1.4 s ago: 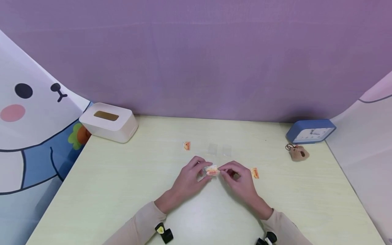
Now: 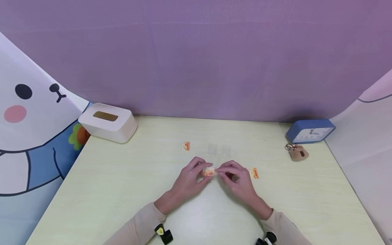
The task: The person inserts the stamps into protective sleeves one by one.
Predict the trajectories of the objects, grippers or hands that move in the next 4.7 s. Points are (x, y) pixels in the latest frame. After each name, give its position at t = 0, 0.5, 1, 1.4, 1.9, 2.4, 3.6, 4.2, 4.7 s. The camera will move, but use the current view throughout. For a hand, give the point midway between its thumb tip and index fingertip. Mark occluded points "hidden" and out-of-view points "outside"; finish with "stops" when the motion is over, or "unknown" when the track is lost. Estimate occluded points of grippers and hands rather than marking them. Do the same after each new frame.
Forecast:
orange and white stamp: (209, 172) (208, 172) (213, 175) (215, 179) (215, 180) (213, 177) (201, 152) (198, 148) (198, 148)
clear plastic sleeve: (209, 171) (209, 172) (213, 175) (215, 178) (215, 179) (213, 176) (201, 152) (198, 147) (198, 147)
left hand: (211, 172) (211, 172) (214, 175) (212, 175) (213, 176) (211, 174) (198, 155) (196, 151) (196, 151)
right hand: (217, 173) (219, 171) (220, 170) (219, 171) (219, 171) (221, 167) (239, 164) (245, 161) (245, 161)

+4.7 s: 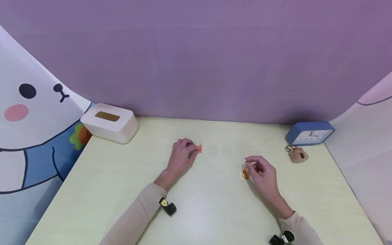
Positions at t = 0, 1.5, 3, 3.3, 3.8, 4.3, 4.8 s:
orange and white stamp: (244, 174) (244, 174) (242, 170) (242, 170) (241, 170) (235, 171) (234, 172)
clear plastic sleeve: (213, 150) (213, 150) (210, 161) (208, 165) (207, 167) (207, 169) (209, 169)
left hand: (197, 152) (201, 152) (210, 167) (209, 171) (207, 172) stops
right hand: (245, 162) (242, 174) (244, 169) (244, 168) (243, 169) (237, 171) (236, 172)

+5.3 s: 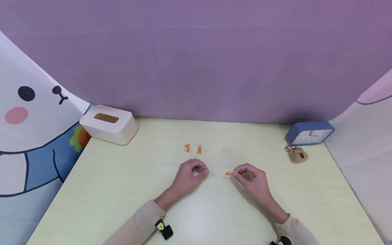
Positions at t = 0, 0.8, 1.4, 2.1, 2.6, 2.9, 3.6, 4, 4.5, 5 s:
orange and white stamp: (230, 173) (222, 172) (221, 173) (218, 174) stops
left hand: (207, 172) (207, 174) (208, 174) (209, 176) (210, 176) (210, 176) (210, 176) stops
right hand: (232, 173) (225, 173) (222, 174) stops

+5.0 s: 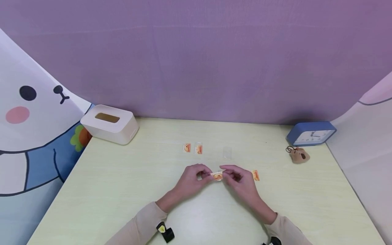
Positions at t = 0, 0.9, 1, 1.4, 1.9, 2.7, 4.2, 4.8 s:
orange and white stamp: (217, 176) (216, 179) (216, 179) (215, 179) (215, 177) (215, 172) (212, 154) (210, 150)
clear plastic sleeve: (217, 176) (216, 178) (216, 178) (215, 178) (215, 176) (215, 170) (212, 153) (210, 150)
right hand: (221, 173) (220, 174) (220, 174) (219, 174) (220, 173) (220, 172) (215, 148) (210, 145)

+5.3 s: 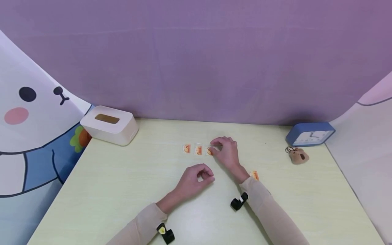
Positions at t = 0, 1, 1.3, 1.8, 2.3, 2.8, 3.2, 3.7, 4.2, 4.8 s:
orange and white stamp: (255, 175) (255, 175) (255, 175) (255, 175) (254, 175) (253, 178) (247, 173) stops
clear plastic sleeve: (227, 153) (227, 153) (227, 153) (227, 153) (227, 153) (227, 153) (227, 153) (227, 153) (223, 166) (216, 175)
left hand: (212, 178) (212, 178) (212, 179) (212, 179) (212, 179) (213, 178) (218, 170) (226, 162) (224, 173) (216, 180)
right hand: (209, 146) (227, 154) (236, 160) (252, 167) (252, 175) (251, 173) (247, 169) stops

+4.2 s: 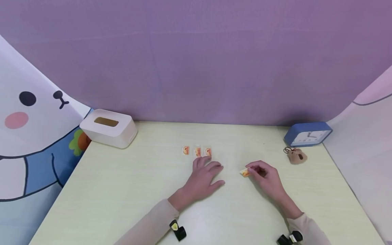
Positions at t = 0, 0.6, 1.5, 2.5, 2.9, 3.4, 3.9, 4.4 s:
orange and white stamp: (244, 173) (245, 173) (235, 178) (226, 175) (223, 174) (223, 174) (222, 176) (221, 178)
clear plastic sleeve: (222, 167) (215, 176) (212, 176) (215, 177) (216, 177) stops
left hand: (223, 174) (215, 181) (208, 178) (209, 181) stops
right hand: (247, 169) (247, 169) (238, 175) (230, 174) (227, 174) (227, 175) (227, 176) (224, 177)

